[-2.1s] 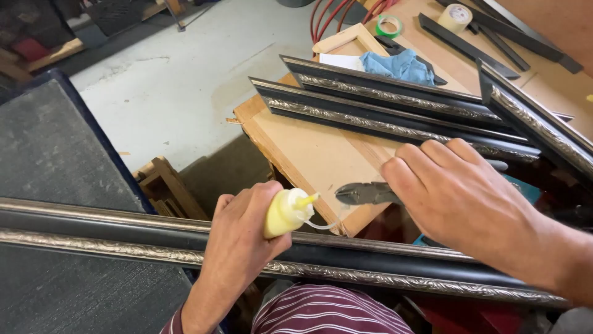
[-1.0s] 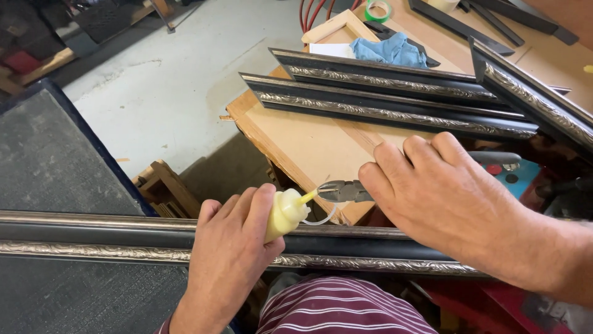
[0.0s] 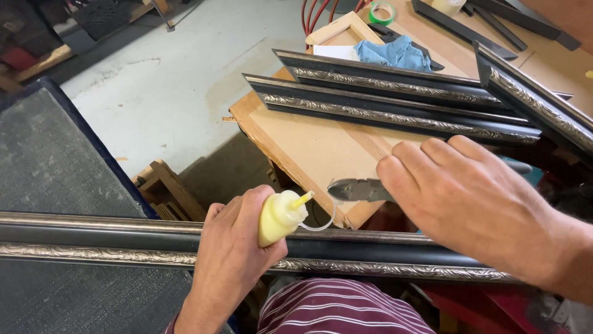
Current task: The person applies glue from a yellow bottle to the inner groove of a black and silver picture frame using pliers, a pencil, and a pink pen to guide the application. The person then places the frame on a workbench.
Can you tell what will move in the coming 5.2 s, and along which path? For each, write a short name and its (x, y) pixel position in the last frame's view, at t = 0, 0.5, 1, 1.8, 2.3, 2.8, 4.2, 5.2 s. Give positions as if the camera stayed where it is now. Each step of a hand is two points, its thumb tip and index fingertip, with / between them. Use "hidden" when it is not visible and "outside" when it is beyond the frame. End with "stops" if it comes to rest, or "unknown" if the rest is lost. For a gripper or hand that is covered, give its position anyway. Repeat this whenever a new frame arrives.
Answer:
yellow glue squeeze bottle: (277, 217) (285, 221) (279, 219) (282, 220) (288, 225) (292, 232) (284, 232) (271, 221)
gray cutting pliers: (378, 189) (372, 196) (366, 195) (365, 191) (373, 176) (376, 209) (395, 242) (393, 228)
left hand: (275, 236)/(273, 201) (283, 241)/(279, 202) (271, 242)/(275, 198) (289, 244)/(281, 203) (300, 250)/(289, 204) (304, 253)/(299, 205) (306, 230)/(290, 209) (269, 204)/(288, 201)
right hand: (412, 175)/(399, 171) (395, 181)/(397, 178) (391, 163)/(401, 186) (394, 160)/(400, 183) (392, 165)/(389, 165) (395, 224)/(383, 185) (415, 215)/(414, 213) (415, 194)/(433, 227)

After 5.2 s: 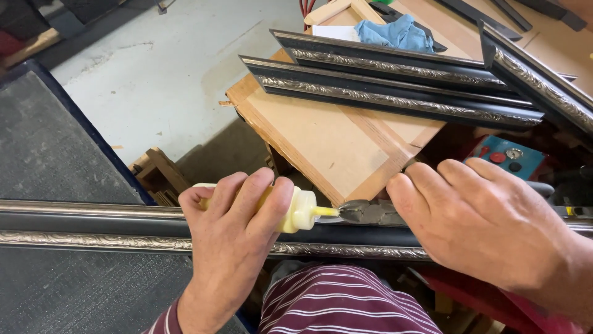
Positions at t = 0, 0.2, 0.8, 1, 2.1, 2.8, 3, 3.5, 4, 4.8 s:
yellow glue squeeze bottle: (267, 207) (270, 204) (289, 209) (292, 210) (305, 215) (304, 218) (307, 219) (316, 221) (323, 224) (320, 230)
gray cutting pliers: (391, 213) (386, 204) (380, 199) (381, 199) (377, 199) (381, 195) (381, 199) (381, 207) (398, 203) (403, 213)
left hand: (265, 190)/(284, 186) (271, 202)/(280, 182) (294, 223)/(281, 188) (296, 229)/(285, 188) (318, 220)/(301, 194) (308, 237)/(301, 198) (312, 238)/(306, 197) (325, 236)/(318, 199) (333, 241)/(328, 201) (329, 247)/(325, 211)
right hand: (414, 179)/(431, 211) (411, 171)/(422, 204) (395, 179)/(401, 185) (397, 181)/(402, 186) (389, 204)/(392, 191) (401, 169)/(403, 185) (392, 186)/(394, 188) (390, 215)/(390, 202) (399, 226)/(384, 218) (421, 225)/(409, 194)

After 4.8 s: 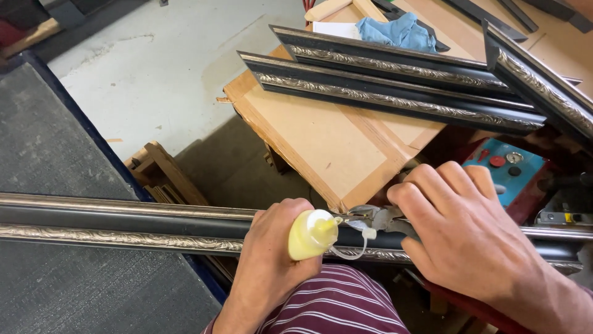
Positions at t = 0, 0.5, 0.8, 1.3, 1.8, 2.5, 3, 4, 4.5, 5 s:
yellow glue squeeze bottle: (309, 235) (303, 233) (283, 231) (295, 219) (302, 216) (306, 233) (309, 237) (305, 239) (300, 249) (308, 262)
gray cutting pliers: (393, 220) (394, 224) (398, 228) (392, 215) (378, 207) (408, 202) (381, 235) (373, 252) (369, 266) (371, 280)
left hand: (317, 252)/(314, 216) (313, 244)/(308, 212) (283, 235)/(299, 210) (296, 244)/(296, 194) (304, 232)/(300, 196) (311, 254)/(316, 215) (305, 260)/(320, 221) (327, 262)/(317, 223) (289, 263)/(321, 235) (294, 281)/(335, 261)
right hand: (411, 232)/(399, 200) (417, 234)/(397, 200) (444, 194)/(426, 207) (411, 182)/(423, 213) (389, 216)/(396, 204) (424, 232)/(402, 205) (408, 248)/(376, 223) (394, 246)/(380, 239) (393, 263)/(389, 253) (388, 281)/(388, 266)

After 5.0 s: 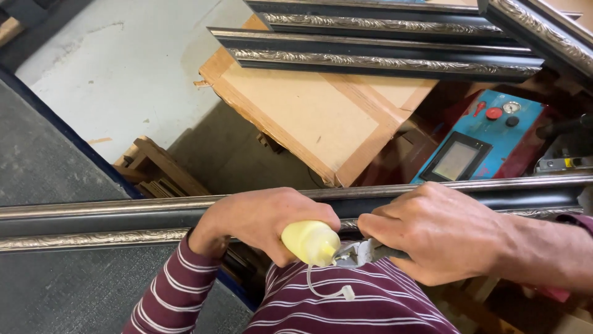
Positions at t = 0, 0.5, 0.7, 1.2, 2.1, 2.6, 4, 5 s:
yellow glue squeeze bottle: (307, 241) (313, 223) (303, 204) (285, 191) (275, 178) (279, 177) (308, 183) (312, 190)
gray cutting pliers: (373, 250) (392, 217) (398, 199) (392, 201) (369, 202) (371, 200) (384, 180) (441, 156)
left hand: (294, 261)/(334, 237) (296, 244)/(331, 214) (326, 221)/(324, 182) (310, 167)/(320, 174) (288, 160)/(297, 163) (290, 158)/(303, 161) (300, 204)/(316, 163) (337, 199)/(330, 176)
right hand: (390, 250)/(390, 236) (396, 200)/(397, 207) (414, 206)/(397, 174) (390, 217)/(385, 169) (375, 216)/(375, 160) (389, 226)/(373, 165) (407, 178)/(403, 173) (454, 187)/(445, 146)

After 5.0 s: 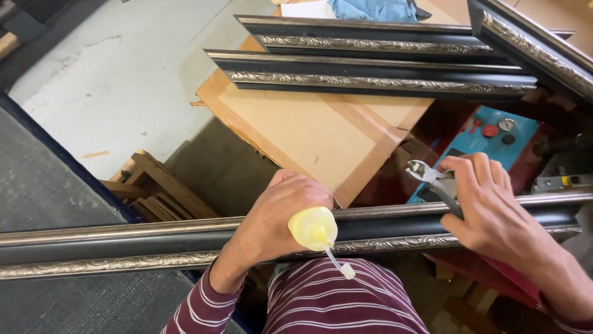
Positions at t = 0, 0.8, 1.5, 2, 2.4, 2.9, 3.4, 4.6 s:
yellow glue squeeze bottle: (311, 227) (304, 220) (303, 233) (269, 231) (264, 241) (265, 238) (253, 238) (249, 238)
gray cutting pliers: (440, 183) (399, 185) (380, 189) (378, 209) (366, 217) (369, 219) (369, 223) (393, 209)
left hand: (336, 236)/(329, 213) (311, 235)/(332, 186) (310, 250)/(330, 192) (275, 245)/(278, 202) (274, 252)/(275, 214) (279, 250)/(274, 212) (269, 244)/(271, 216) (266, 239)/(256, 217)
right hand: (454, 214)/(444, 173) (431, 195)/(418, 156) (409, 196)/(394, 157) (407, 228)/(386, 171) (408, 231)/(377, 178) (413, 232)/(381, 178) (411, 218)/(398, 195) (425, 209)/(421, 184)

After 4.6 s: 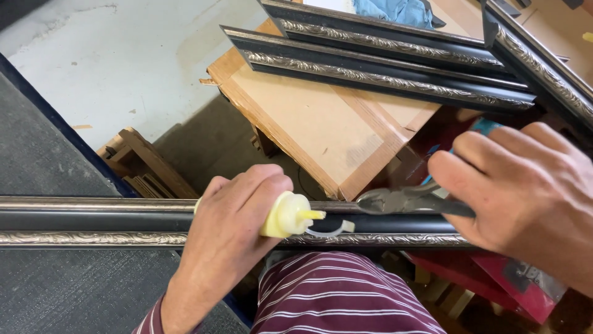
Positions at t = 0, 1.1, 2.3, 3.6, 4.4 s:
yellow glue squeeze bottle: (274, 214) (279, 217) (302, 216) (303, 219) (294, 215)
gray cutting pliers: (417, 199) (396, 218) (396, 199) (405, 212) (404, 220)
left hand: (289, 218)/(286, 193) (293, 218)/(299, 191) (313, 232)/(312, 193) (312, 224)/(314, 200) (307, 229)/(316, 194)
right hand: (447, 202)/(450, 175) (430, 188)/(449, 196) (418, 215)/(433, 180) (441, 214)/(450, 195) (454, 213)/(455, 210)

